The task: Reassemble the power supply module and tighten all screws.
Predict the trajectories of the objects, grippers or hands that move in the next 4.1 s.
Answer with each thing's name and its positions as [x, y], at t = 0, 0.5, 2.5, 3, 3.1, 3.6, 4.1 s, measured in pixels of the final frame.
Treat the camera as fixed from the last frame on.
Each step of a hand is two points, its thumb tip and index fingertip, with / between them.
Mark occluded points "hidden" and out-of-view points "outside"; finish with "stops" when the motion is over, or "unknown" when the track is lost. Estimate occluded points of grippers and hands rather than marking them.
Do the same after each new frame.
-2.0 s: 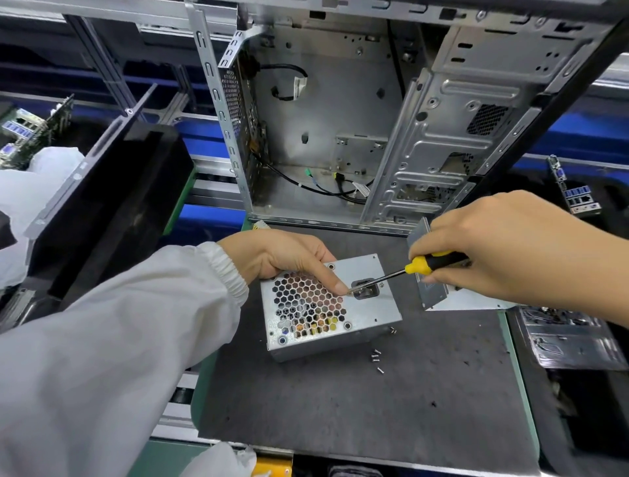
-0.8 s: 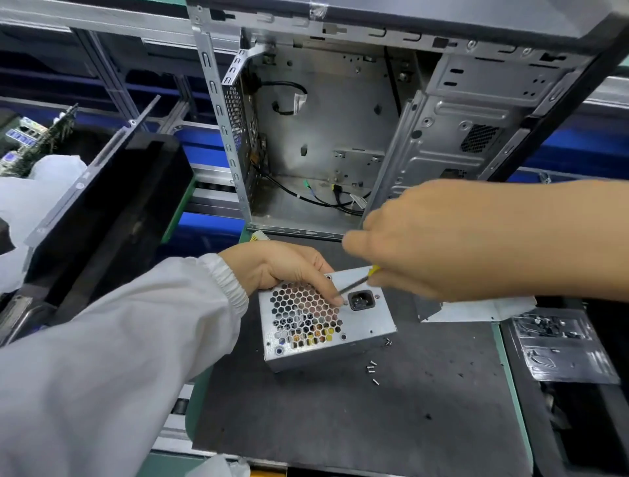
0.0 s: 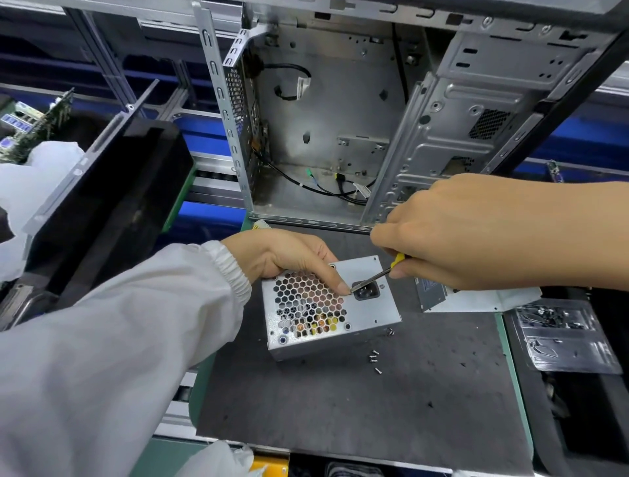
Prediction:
yellow and black screwdriver: [399, 260] [377, 261] hidden hidden hidden [371, 249] [369, 244]
right hand: [376, 273]/[398, 251] [388, 231]/[394, 236] unknown

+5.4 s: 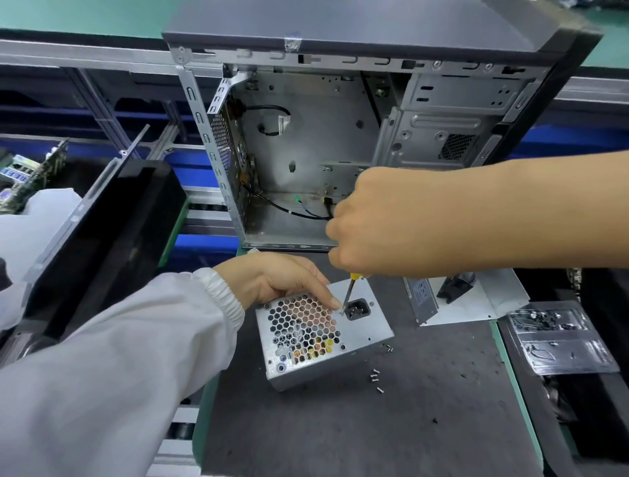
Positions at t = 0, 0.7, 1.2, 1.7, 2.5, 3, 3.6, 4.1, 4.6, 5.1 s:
yellow and black screwdriver: [356, 275] [426, 271] [421, 268] [419, 269] [418, 274] [404, 272] [395, 273] [407, 284] [410, 266] [419, 273]
left hand: [334, 313]/[341, 315] [374, 297]/[378, 308] [369, 300]/[378, 303] [368, 301]/[379, 303] [367, 302]/[378, 303] [371, 305]/[379, 307] [378, 299]/[380, 303] stops
right hand: [375, 234]/[375, 240] [418, 276]/[458, 263] [417, 273]/[443, 260] [413, 277]/[434, 262] [407, 278]/[453, 280] [437, 241]/[428, 249] [421, 236]/[426, 245] [439, 259]/[439, 275] [382, 252]/[436, 266] [401, 273]/[444, 288]

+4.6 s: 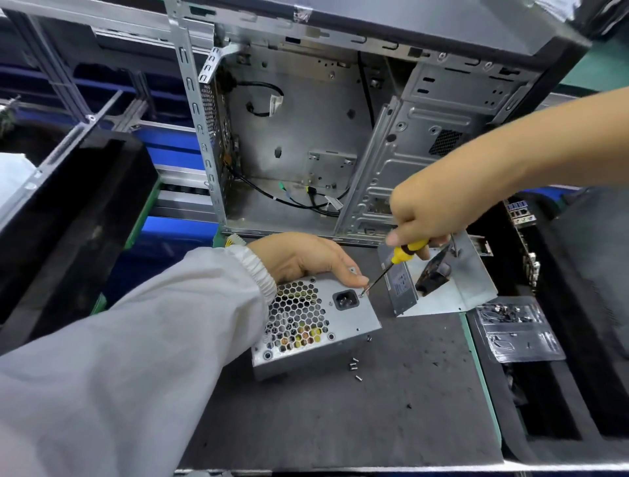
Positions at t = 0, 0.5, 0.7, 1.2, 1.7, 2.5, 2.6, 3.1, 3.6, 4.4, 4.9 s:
yellow and black screwdriver: [403, 254] [411, 261] [393, 277] [396, 270] [388, 266] [412, 268] [398, 269] [393, 276] [395, 269] [393, 275] [406, 273]
right hand: [376, 239]/[427, 254] [393, 260]/[435, 276] [399, 277]/[444, 267] [391, 273]/[402, 262] [426, 245]/[429, 258] [391, 261]/[444, 273] [393, 265]/[436, 260] [391, 262]/[430, 258] [448, 233]/[447, 239] [454, 239]/[457, 248] [398, 295]/[433, 294]

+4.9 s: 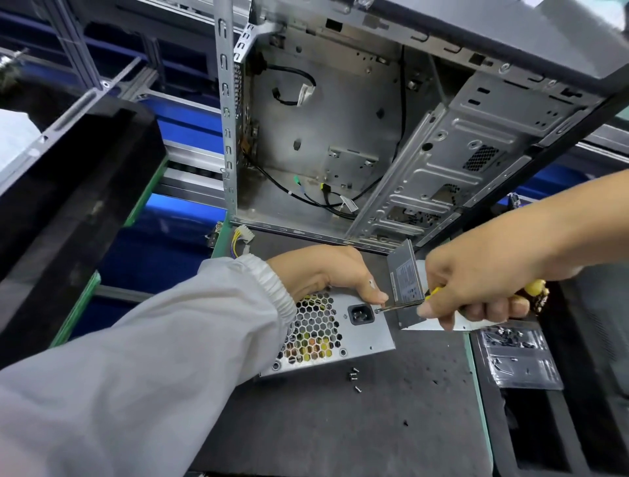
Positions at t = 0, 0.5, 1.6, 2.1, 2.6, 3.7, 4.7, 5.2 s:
yellow and black screwdriver: [433, 296] [407, 294] [430, 281] [432, 279] [430, 278] [424, 273] [420, 272] [426, 283]
right hand: [421, 318]/[461, 322] [440, 295]/[441, 293] [422, 296]/[434, 281] [429, 282]/[429, 250] [418, 273]/[438, 268] [414, 270]/[433, 257] [415, 261]/[446, 243] [411, 269]/[449, 264]

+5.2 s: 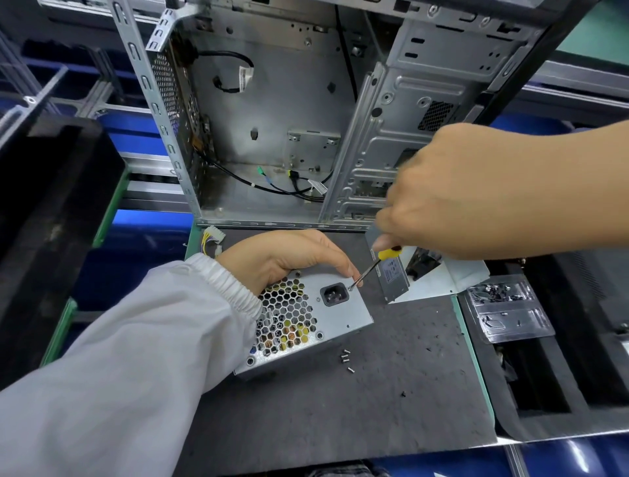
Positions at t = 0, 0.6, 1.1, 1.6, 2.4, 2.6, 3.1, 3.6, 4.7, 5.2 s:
silver power supply unit with honeycomb vent: [304, 320] [303, 319] [303, 319] [303, 319] [308, 315] [311, 317] [315, 316] [300, 317] [299, 320] [307, 340]
yellow and black screwdriver: [388, 253] [386, 247] [385, 244] [384, 244] [372, 263] [371, 271] [387, 268] [413, 272] [374, 273] [381, 292]
left hand: [347, 277]/[359, 283] [348, 275]/[359, 283] [348, 275]/[360, 284] [348, 276]/[359, 285] [352, 275]/[357, 277] [353, 276]/[356, 276] [354, 272]/[359, 273] [349, 294]/[357, 287] [263, 289]/[269, 302] [307, 275]/[285, 305]
right hand: [370, 240]/[409, 229] [379, 251]/[380, 211] [374, 250]/[374, 198] [388, 239]/[390, 191] [400, 235]/[412, 225] [478, 230]/[467, 247] [369, 272]/[401, 288] [399, 259]/[411, 298] [350, 295]/[355, 293] [363, 307]/[385, 317]

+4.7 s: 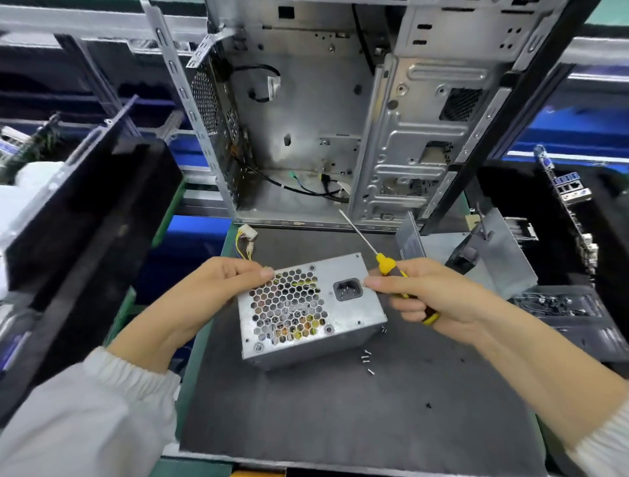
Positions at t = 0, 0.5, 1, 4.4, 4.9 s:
silver power supply unit with honeycomb vent: [311, 310] [313, 327] [317, 342] [319, 321] [323, 319]
yellow and black screwdriver: [389, 267] [392, 284] [402, 296] [396, 261] hidden
left hand: [275, 276]/[284, 292] [315, 263]/[297, 294] [368, 308]/[368, 318] [372, 294]/[370, 298] [367, 285]/[364, 291]
right hand: [362, 287]/[369, 286] [374, 299]/[395, 309] [380, 306]/[395, 329] [415, 258]/[424, 237] [416, 260]/[433, 254]

